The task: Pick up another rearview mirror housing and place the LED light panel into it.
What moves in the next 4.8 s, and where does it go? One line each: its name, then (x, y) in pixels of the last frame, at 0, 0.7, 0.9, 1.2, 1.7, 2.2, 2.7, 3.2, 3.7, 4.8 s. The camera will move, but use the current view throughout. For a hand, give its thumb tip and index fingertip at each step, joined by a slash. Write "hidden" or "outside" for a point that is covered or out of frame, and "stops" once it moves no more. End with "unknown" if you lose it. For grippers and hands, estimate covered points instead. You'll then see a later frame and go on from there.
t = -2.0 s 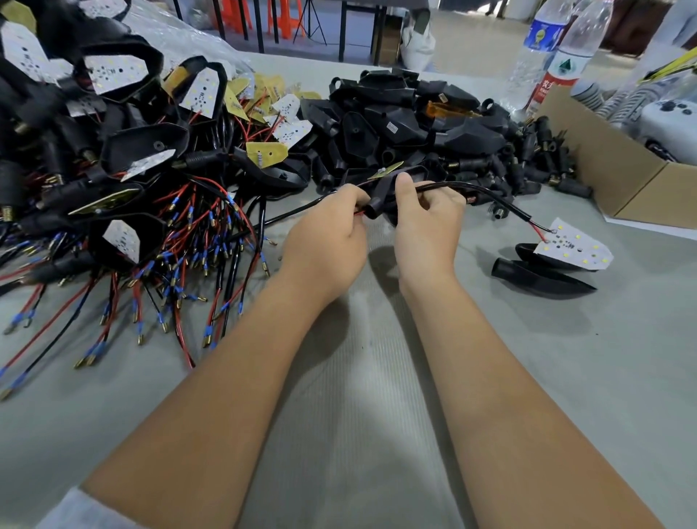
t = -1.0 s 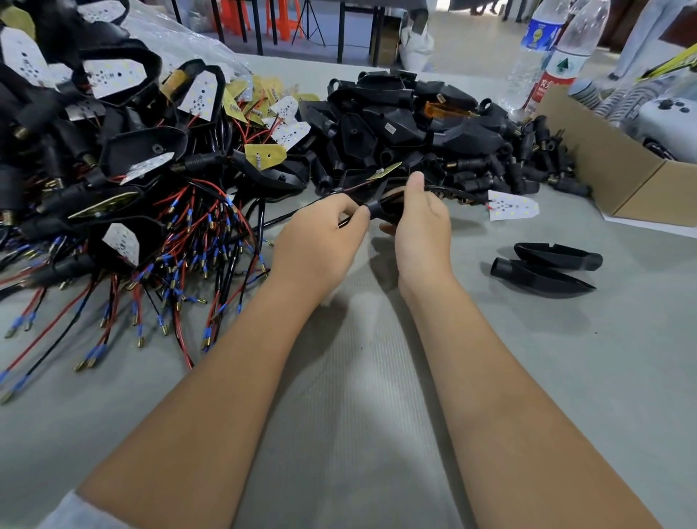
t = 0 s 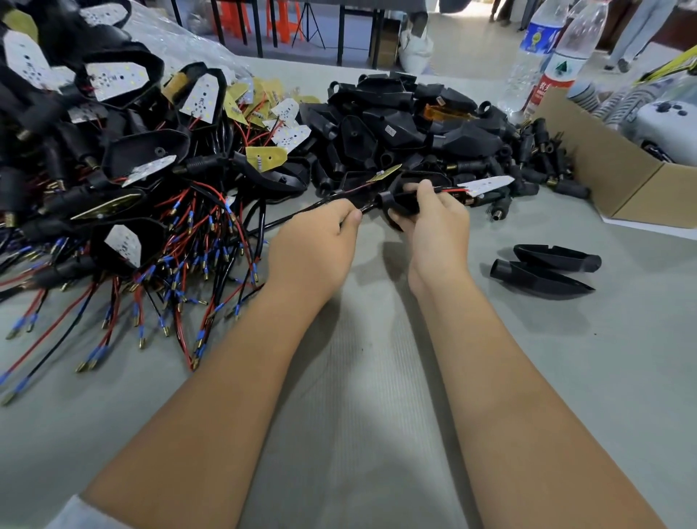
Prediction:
black mirror housing: (409, 199) (375, 194) (367, 185) (388, 201) (385, 206) (389, 204) (395, 202) (398, 206) (425, 191) (360, 280)
white LED panel with cable: (486, 185) (425, 169) (414, 158) (442, 183) (392, 184) (391, 191) (404, 194) (401, 201) (435, 188) (355, 281)
left hand: (351, 204)/(344, 227) (332, 203)/(350, 200) (318, 202)/(334, 192) (337, 208)/(357, 217) (352, 216)/(357, 193) (360, 202)/(375, 191) (368, 207)/(374, 185) (365, 200)/(380, 185) (365, 204)/(383, 182) (338, 181)/(346, 179)
right hand: (418, 185)/(398, 194) (371, 190)/(366, 216) (407, 174)/(405, 190) (433, 193)/(434, 194) (381, 197)/(383, 198) (392, 193)/(400, 191) (410, 183)/(413, 193) (403, 192)/(417, 180) (443, 191)/(452, 190) (355, 247)/(357, 241)

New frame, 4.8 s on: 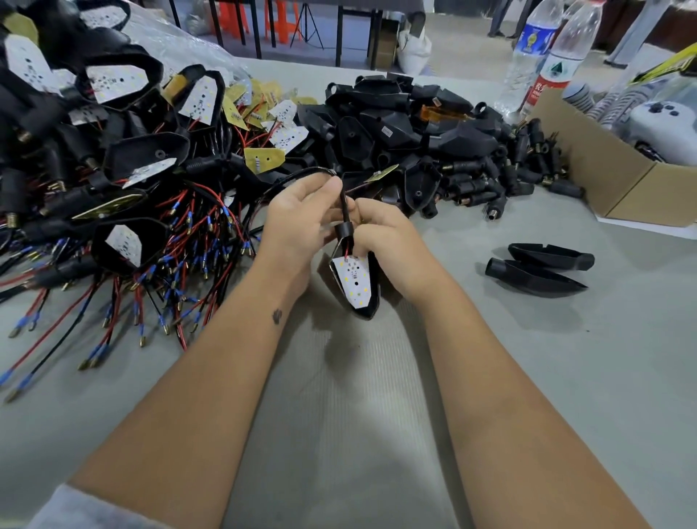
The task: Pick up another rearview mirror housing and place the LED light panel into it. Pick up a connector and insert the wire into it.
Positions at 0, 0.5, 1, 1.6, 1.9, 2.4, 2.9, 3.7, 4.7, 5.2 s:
black mirror housing: (357, 279) (368, 318) (355, 320) (352, 366) (367, 419) (368, 415) (367, 424) (367, 438) (366, 456) (362, 456)
white LED panel with cable: (353, 280) (365, 323) (344, 330) (349, 365) (365, 423) (364, 431) (363, 439) (365, 457) (365, 475) (364, 474)
black connector with brass thread: hidden hidden hidden hidden hidden hidden (455, 200) (375, 195) (412, 185) (417, 193)
black mirror housing: (536, 279) (536, 279) (536, 279) (536, 279) (536, 279) (575, 295) (563, 290) stops
black mirror housing: (551, 257) (551, 257) (551, 257) (551, 257) (551, 257) (571, 265) stops
left hand: (335, 182)/(343, 181) (388, 222)/(388, 216) (400, 257)/(399, 251) (312, 172)/(323, 175) (312, 190)/(335, 200) (331, 192)/(352, 210) (333, 195)/(354, 211) (336, 197)/(355, 191) (355, 202)/(356, 211) (359, 200)/(367, 211)
right hand: (352, 247)/(354, 241) (375, 182)/(361, 199) (395, 181)/(390, 172) (344, 225)/(335, 231) (399, 193)/(392, 211) (470, 207)/(511, 160) (442, 216)/(449, 180) (368, 205)/(381, 186) (398, 187)/(395, 178) (401, 187)/(409, 193)

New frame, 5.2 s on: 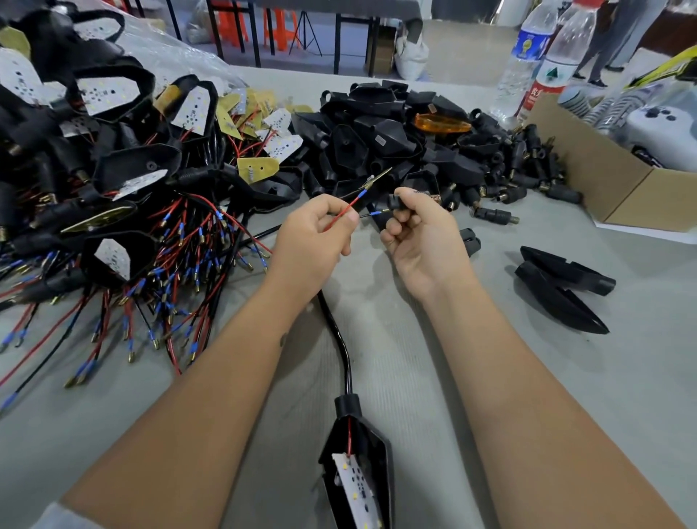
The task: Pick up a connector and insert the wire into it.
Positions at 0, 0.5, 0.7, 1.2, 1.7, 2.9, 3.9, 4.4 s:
black mirror housing: (357, 472) (359, 475) (360, 468) (356, 475) (356, 478) (357, 473) (353, 457) (370, 451)
white LED panel with cable: (358, 492) (359, 496) (357, 489) (353, 496) (350, 499) (355, 483) (353, 445) (372, 439)
black connector with brass thread: (412, 201) (403, 201) (404, 201) (370, 216) (353, 227) (356, 219) (387, 210) (403, 212)
left hand: (352, 209)/(360, 220) (349, 212)/(354, 222) (349, 208)/(354, 220) (331, 215)/(342, 214) (335, 199)/(358, 213) (339, 209)/(347, 218) (369, 231)/(360, 207) (363, 251)/(379, 233)
right hand: (395, 195)/(403, 201) (391, 193)/(391, 202) (391, 194)/(392, 200) (355, 217)/(351, 216) (364, 193)/(334, 228) (376, 195)/(362, 195) (420, 192)/(401, 197) (435, 195)/(414, 200)

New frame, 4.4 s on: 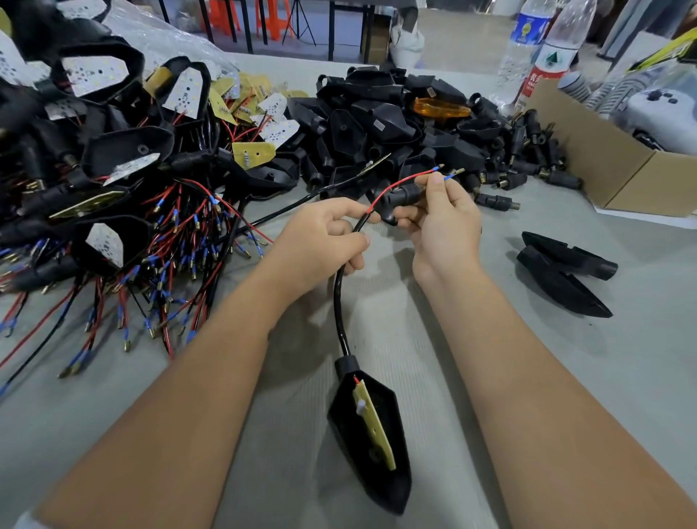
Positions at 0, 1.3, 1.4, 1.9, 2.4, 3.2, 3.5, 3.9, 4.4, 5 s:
black mirror housing: (371, 436) (389, 449) (386, 446) (392, 440) (393, 445) (392, 441) (392, 441) (392, 441) (391, 441) (392, 434)
white LED panel with cable: (374, 425) (391, 442) (389, 436) (396, 427) (394, 449) (388, 439) (392, 441) (391, 437) (388, 436) (390, 432)
black connector with brass thread: (403, 196) (384, 202) (389, 198) (388, 196) (375, 202) (381, 198) (380, 201) stops
left hand: (363, 236)/(379, 218) (325, 197)/(341, 196) (335, 202)/(342, 210) (339, 186)/(344, 215) (324, 189)/(335, 208) (344, 206)/(347, 218) (344, 209)/(347, 216) (346, 209)/(347, 219) (345, 209)/(350, 219) (338, 204)/(337, 215)
right hand: (435, 178)/(414, 184) (417, 181)/(400, 189) (423, 180)/(404, 186) (421, 176)/(404, 182) (406, 177)/(387, 186) (414, 174)/(395, 183) (413, 177)/(394, 186) (415, 178)/(397, 185) (409, 175)/(392, 184) (407, 180)/(391, 184)

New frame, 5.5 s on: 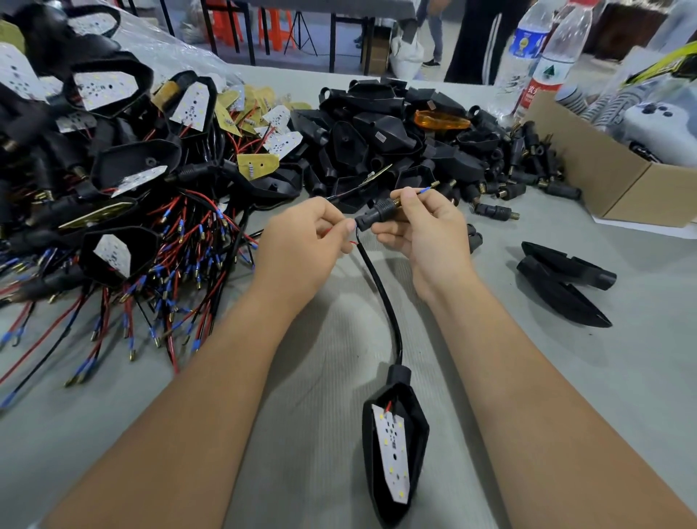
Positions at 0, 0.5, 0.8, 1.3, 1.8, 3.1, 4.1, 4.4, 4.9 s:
black mirror housing: (395, 450) (395, 449) (392, 439) (393, 440) (393, 441) (392, 441) (388, 432) (391, 430) (358, 426)
white LED panel with cable: (392, 453) (393, 449) (391, 438) (391, 438) (391, 440) (390, 446) (388, 431) (401, 419) (366, 411)
black connector with brass thread: (378, 214) (374, 213) (376, 210) (375, 210) (366, 214) (365, 211) (372, 206) (389, 204) (385, 212)
left hand: (348, 220)/(348, 231) (347, 218)/(349, 231) (339, 221)/(348, 221) (338, 217)/(348, 208) (340, 219)/(348, 213) (335, 212)/(345, 207) (339, 215)/(343, 180) (364, 234)/(359, 216) (364, 227)/(356, 208)
right hand: (406, 192)/(390, 199) (397, 194)/(389, 197) (406, 192)/(392, 194) (405, 194)/(393, 193) (373, 209)/(384, 198) (363, 212)/(376, 199) (406, 185)/(381, 196) (431, 183)/(402, 193) (454, 184)/(422, 195)

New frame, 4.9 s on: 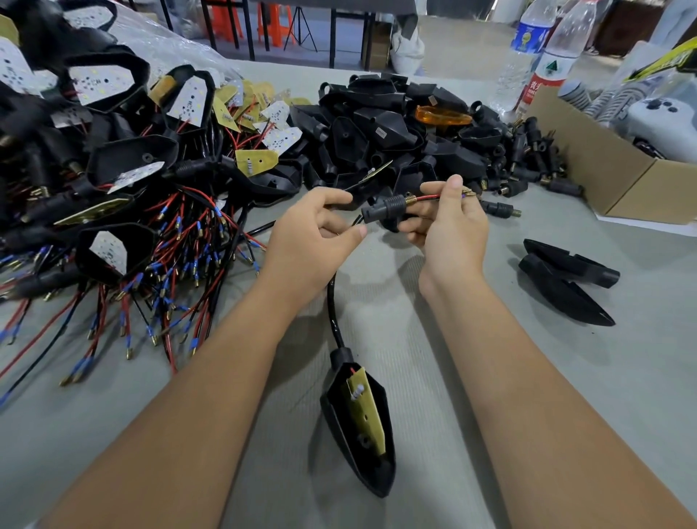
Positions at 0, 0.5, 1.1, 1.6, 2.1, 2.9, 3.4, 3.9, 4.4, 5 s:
black mirror housing: (358, 425) (304, 410) (302, 410) (299, 396) (300, 394) (305, 389) (314, 370) (315, 368) (321, 343) (332, 320)
white LED panel with cable: (366, 410) (310, 399) (309, 399) (306, 385) (306, 384) (312, 383) (321, 364) (324, 363) (331, 337) (342, 317)
left hand: (364, 224)/(356, 205) (366, 230)/(368, 230) (350, 223)/(359, 221) (350, 216)/(355, 217) (348, 217)/(358, 217) (354, 218)/(359, 201) (360, 214)/(354, 186) (360, 218)/(349, 184) (362, 228)/(367, 237) (365, 227)/(373, 240)
right hand: (456, 181)/(423, 191) (466, 186)/(433, 197) (393, 186)/(391, 184) (396, 188)/(398, 188) (393, 192)/(392, 185) (407, 177)/(388, 188) (395, 181)/(386, 192) (374, 188)/(368, 204) (375, 190)/(369, 203) (393, 180)/(382, 193)

